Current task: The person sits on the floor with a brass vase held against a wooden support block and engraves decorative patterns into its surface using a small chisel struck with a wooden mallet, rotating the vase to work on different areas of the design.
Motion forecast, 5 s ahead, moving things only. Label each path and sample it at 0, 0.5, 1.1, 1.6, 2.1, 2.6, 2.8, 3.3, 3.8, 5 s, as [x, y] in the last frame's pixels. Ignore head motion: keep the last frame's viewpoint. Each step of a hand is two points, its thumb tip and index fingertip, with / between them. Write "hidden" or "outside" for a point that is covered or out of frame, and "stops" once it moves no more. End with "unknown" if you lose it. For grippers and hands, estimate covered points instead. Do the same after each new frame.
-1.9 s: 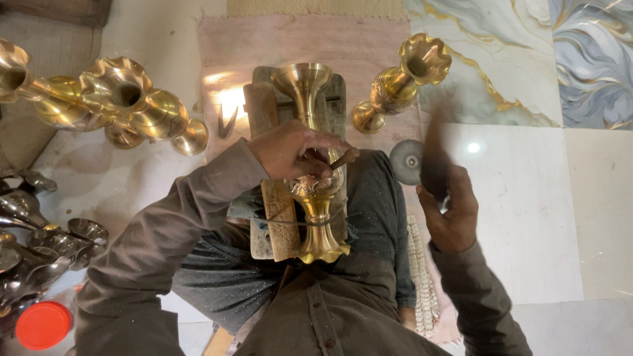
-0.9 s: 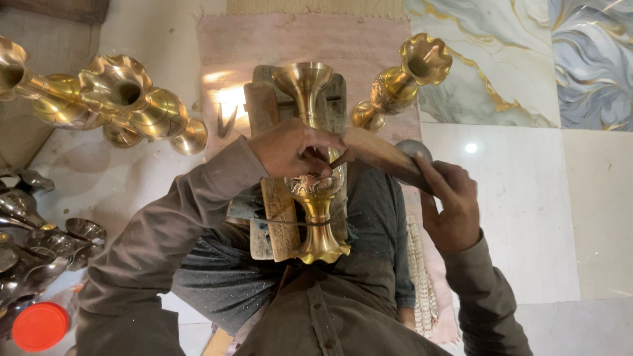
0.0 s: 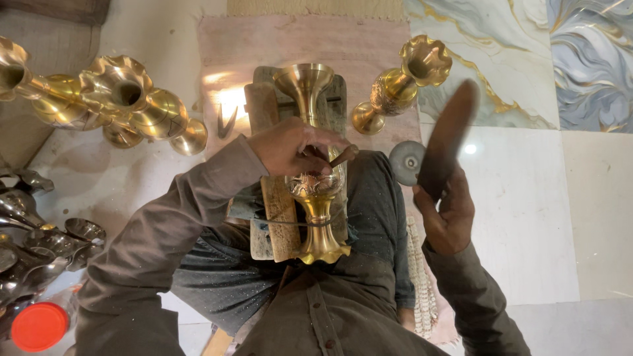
flat wooden mallet: [447, 141] [449, 139] [394, 156] [395, 156] [391, 157] [392, 157] [398, 163] [389, 164] [413, 159] [361, 195]
small metal chisel: [338, 160] [338, 159] [338, 159] [338, 159] [337, 159] [338, 159] [338, 159] [336, 160] [319, 134] [339, 170]
left hand: [326, 172]/[351, 147] [327, 172]/[351, 145] [327, 169]/[352, 146] [326, 169]/[350, 145] [327, 171]/[352, 149] [328, 169]/[350, 145] [326, 171]/[350, 148] [323, 170]/[347, 150] [326, 149]/[339, 117] [328, 182]/[351, 157]
right hand: [421, 189]/[432, 155] [420, 187]/[439, 152] [422, 189]/[427, 156] [416, 191]/[423, 161] [420, 190]/[426, 161] [420, 190]/[424, 157] [416, 185]/[429, 160] [417, 189]/[429, 160] [407, 199]/[422, 166] [373, 227]/[378, 194]

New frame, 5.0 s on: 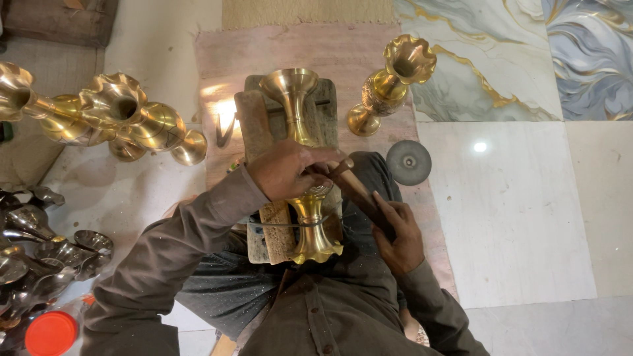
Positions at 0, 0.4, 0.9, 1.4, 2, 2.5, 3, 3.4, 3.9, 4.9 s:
flat wooden mallet: [360, 196] [377, 190] [395, 187] [414, 193] [393, 189] [417, 197] [382, 190] [425, 166] [389, 174] [419, 182]
small metal chisel: [334, 172] [341, 177] [342, 176] [345, 177] [345, 179] [347, 179] [340, 172] stops
left hand: [325, 184]/[345, 159] [328, 185]/[355, 164] [330, 187]/[357, 163] [332, 187]/[360, 165] [333, 191]/[365, 167] [333, 189]/[364, 171] [328, 184]/[353, 159] [326, 180]/[352, 152] [329, 181]/[351, 156] [327, 182]/[353, 159]
right hand: [374, 228]/[376, 194] [388, 221]/[391, 186] [403, 217]/[412, 186] [405, 218]/[421, 188] [403, 219]/[413, 192] [406, 221]/[424, 195] [394, 227]/[395, 192] [413, 203]/[430, 168] [412, 202]/[424, 174] [413, 202]/[429, 174]

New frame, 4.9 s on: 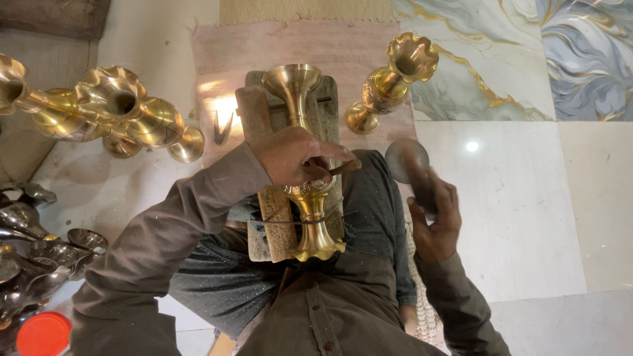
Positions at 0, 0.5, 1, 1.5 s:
flat wooden mallet: [418, 180] [392, 179] [367, 185] [363, 208]
small metal chisel: [341, 170] [338, 170] [318, 162] [228, 208]
left hand: [327, 180]/[353, 157] [325, 181]/[351, 158] [313, 177]/[323, 143] [236, 208]/[224, 189]
right hand: [412, 200]/[428, 172] [408, 209]/[411, 178] [385, 218]/[388, 185] [369, 239]/[378, 208]

